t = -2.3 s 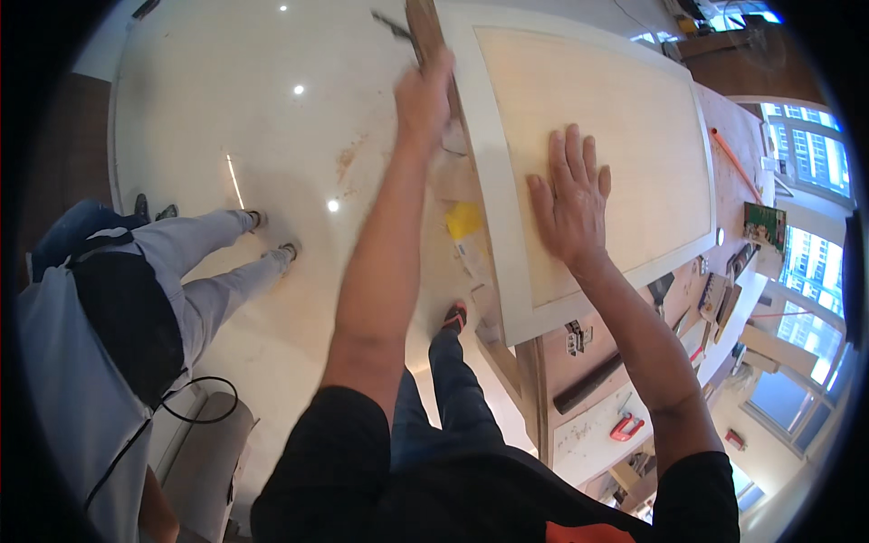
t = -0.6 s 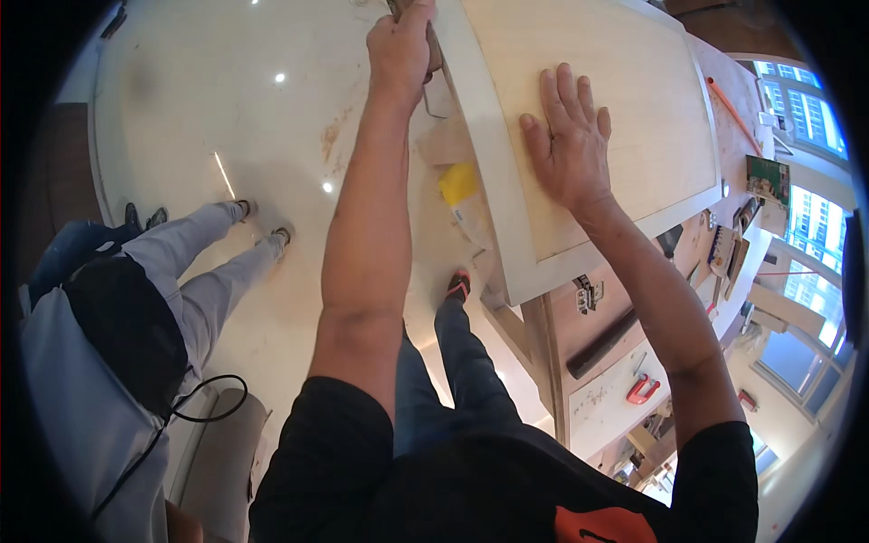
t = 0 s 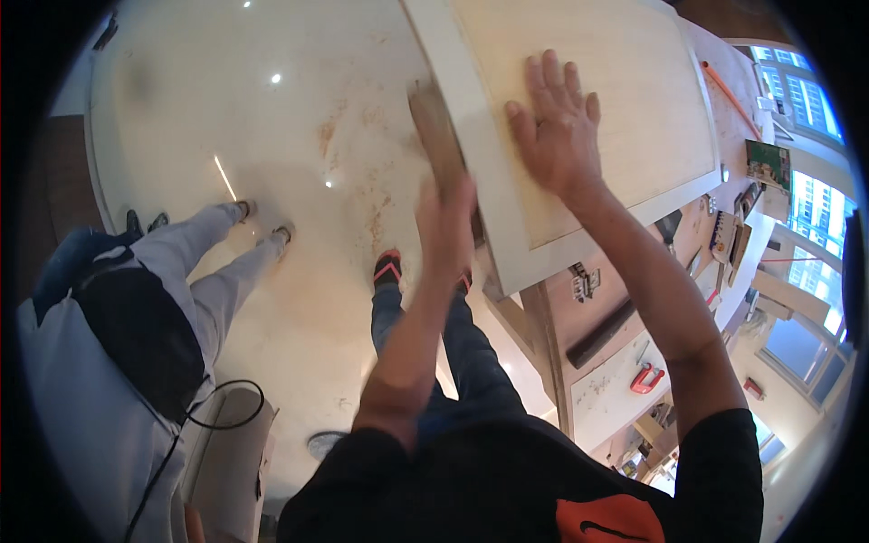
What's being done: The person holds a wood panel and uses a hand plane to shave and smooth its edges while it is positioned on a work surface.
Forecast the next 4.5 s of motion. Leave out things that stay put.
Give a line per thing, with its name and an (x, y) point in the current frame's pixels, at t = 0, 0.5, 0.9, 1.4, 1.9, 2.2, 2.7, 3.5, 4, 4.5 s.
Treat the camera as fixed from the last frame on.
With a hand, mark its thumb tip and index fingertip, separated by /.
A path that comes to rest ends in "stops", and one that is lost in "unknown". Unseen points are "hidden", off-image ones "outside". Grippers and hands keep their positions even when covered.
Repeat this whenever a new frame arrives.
wooden hand plane: (443, 156) (463, 243) (446, 187) (459, 227) (441, 185) (397, 82) (414, 80) (457, 204) (411, 111) (415, 55)
white-framed wood panel: (584, 95) (597, 101) (595, 106) (595, 104) (590, 110) (577, 106) (588, 108) (584, 109) (585, 98) (602, 95)
left hand: (453, 151)/(455, 160) (483, 255)/(478, 246) (455, 183)/(442, 179) (482, 247)/(473, 236) (472, 192)/(465, 197) (438, 112)/(429, 132) (439, 109)/(429, 124) (482, 230)/(466, 225) (436, 132)/(432, 138) (418, 56)/(417, 79)

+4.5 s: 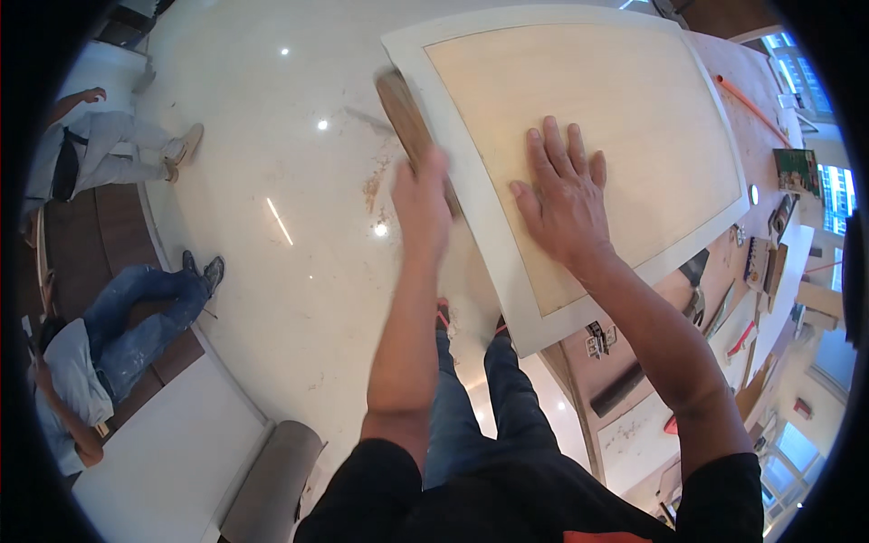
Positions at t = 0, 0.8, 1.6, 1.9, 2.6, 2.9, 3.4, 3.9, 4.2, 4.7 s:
wooden hand plane: (414, 136) (370, 94) (346, 52) (371, 73) (374, 88) (348, 49) (356, 59) (372, 76) (490, 283) (478, 284)
white-framed wood panel: (597, 149) (569, 142) (573, 145) (576, 143) (582, 149) (572, 147) (564, 145) (544, 148) (561, 148) (580, 168)
left hand: (415, 139)/(421, 157) (398, 98)/(408, 125) (364, 54)/(377, 74) (394, 82)/(394, 103) (390, 80)/(405, 104) (378, 66)/(382, 91) (372, 65)/(382, 89) (394, 66)/(400, 80) (504, 305)/(489, 289) (500, 301)/(483, 286)

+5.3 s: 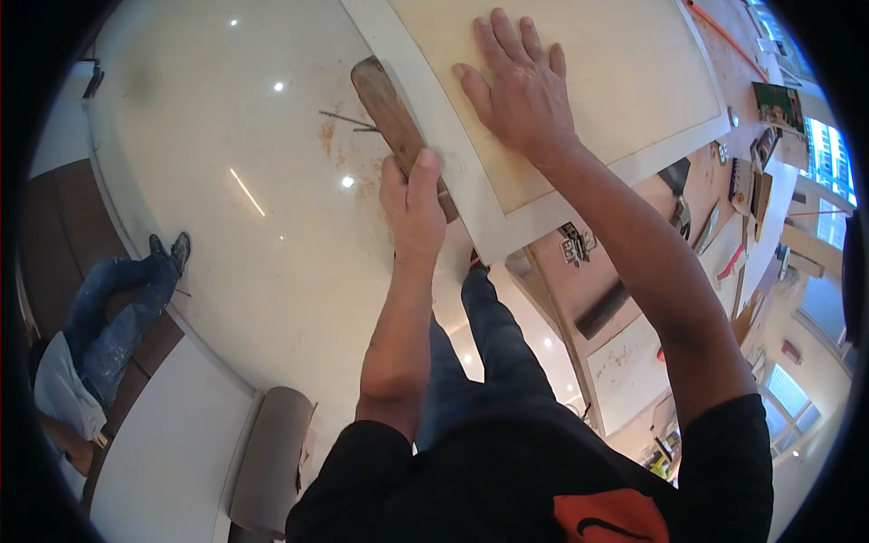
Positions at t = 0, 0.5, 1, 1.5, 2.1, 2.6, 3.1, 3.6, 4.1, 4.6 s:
wooden hand plane: (401, 133) (314, 18) (413, 221) (415, 211) (273, 214) (283, 217) (382, 191) (402, 187) (402, 293) (401, 284)
white-framed wood panel: (563, 68) (543, 64) (571, 58) (572, 53) (678, 64) (614, 64) (690, 117) (760, 184) (765, 121) hidden
left hand: (437, 170)/(434, 167) (336, 27)/(353, 43) (432, 236)/(447, 235) (424, 208)/(448, 198) (230, 203)/(310, 163) (160, 197)/(251, 120) (408, 196)/(422, 173) (418, 184)/(462, 161) (399, 277)/(420, 280) (414, 270)/(423, 273)
right hand: (464, 70)/(487, 23) (458, 72)/(478, 24) (484, 79)/(506, 34) (638, 165)/(620, 159) (728, 98)/(695, 88) (720, 39)/(699, 35) (735, 171)/(703, 155) (793, 254)/(761, 234) (843, 211)/(812, 179) unknown

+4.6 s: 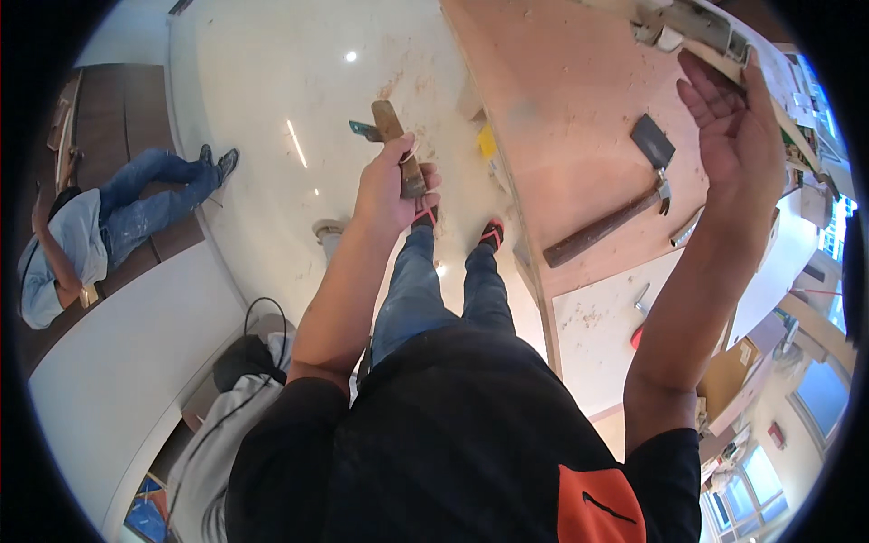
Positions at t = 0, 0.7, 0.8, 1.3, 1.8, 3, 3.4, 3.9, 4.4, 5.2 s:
wooden hand plane: (398, 147) (414, 147) (420, 142) (402, 43) (436, 52) (417, 53) outside (402, 13) outside outside
white-framed wood panel: (713, 27) (722, 34) (721, 39) (586, 81) (582, 78) (545, 56) (547, 47) (545, 46) (545, 45) (538, 48)
left hand: (408, 134)/(416, 148) (427, 136)/(429, 148) (424, 134)/(429, 144) (406, 35)/(425, 38) (470, 66)/(459, 72) (426, 63)/(429, 62) outside/(410, 5) (418, 27)/(422, 33) outside/(410, 1) (405, 1)/(410, 12)
right hand: (740, 54)/(720, 49) (739, 56)/(721, 49) (737, 64)/(720, 56) (604, 185)/(598, 182) (597, 179)/(587, 183) (457, 2)/outside (459, 1)/outside (460, 0)/outside (461, 2)/outside (456, 3)/outside

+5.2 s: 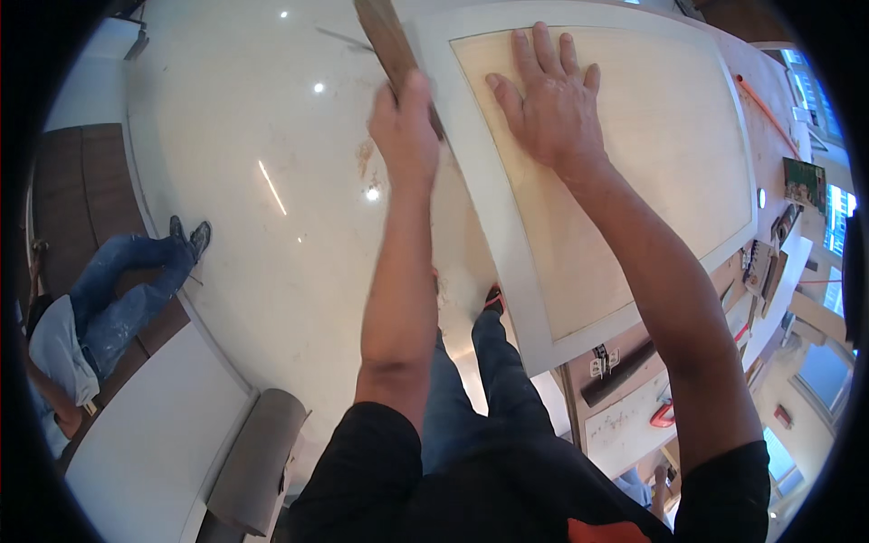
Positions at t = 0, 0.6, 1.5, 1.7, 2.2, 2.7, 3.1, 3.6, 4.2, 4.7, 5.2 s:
wooden hand plane: (396, 57) (472, 222) (420, 74) (443, 124) (467, 198) (438, 170) (495, 296) (486, 268) (466, 215) (452, 279) (474, 265)
white-framed wood panel: (611, 170) (622, 174) (624, 167) (629, 171) (619, 186) (616, 201) (629, 205) (624, 211) (621, 229) (644, 205) (703, 198)
left hand: (417, 76)/(423, 91) (489, 235)/(479, 224) (441, 90)/(435, 109) (473, 146)/(461, 155) (494, 232)/(484, 233) (472, 198)/(468, 208) (515, 310)/(504, 294) (516, 304)/(498, 285) (499, 257)/(488, 250) (474, 281)/(483, 282) (501, 247)/(498, 234)
right hand: (496, 81)/(523, 36) (503, 81)/(531, 37) (500, 77)/(530, 33) (515, 80)/(545, 36) (507, 77)/(539, 35) (523, 196)/(544, 139) (533, 212)/(556, 156) (531, 211)/(556, 156) (529, 218)/(559, 158) (619, 307)/(648, 275) (620, 371)/(602, 330)

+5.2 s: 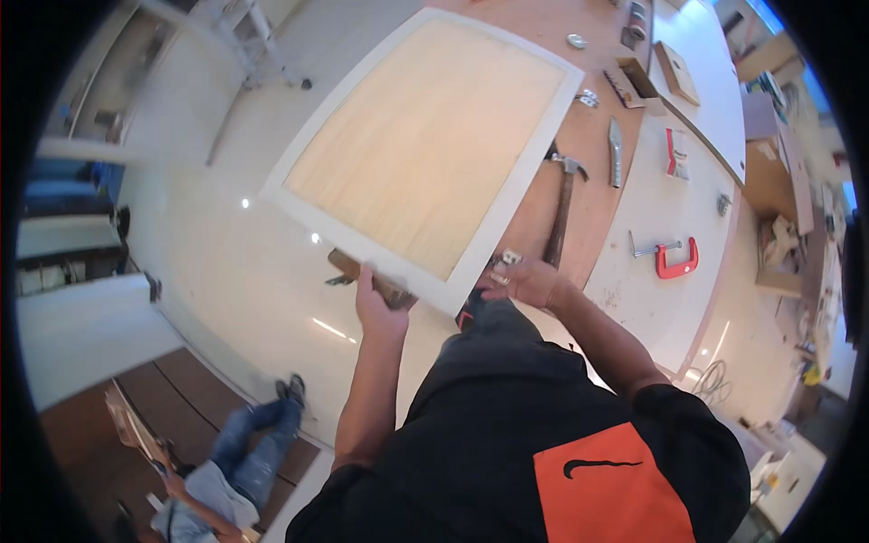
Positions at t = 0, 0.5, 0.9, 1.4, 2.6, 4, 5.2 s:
wooden hand plane: (369, 278) (331, 273) (303, 265) (269, 256) (298, 264) (262, 190) (306, 318)
white-framed wood panel: (428, 149) (421, 130) (399, 131) (393, 119) (400, 117) (410, 197) (316, 192)
left hand: (365, 264)/(377, 258) (329, 245)/(340, 245) (300, 242)/(312, 244) (266, 228)/(278, 230) (294, 242)/(305, 246) (276, 193)/(273, 204) (302, 304)/(312, 307)
right hand: (497, 265)/(481, 253) (471, 277)/(448, 260) (439, 275)/(439, 257) (578, 109)/(546, 129) (540, 91)/(515, 90) (461, 298)/(443, 298) (333, 257)/(327, 300)

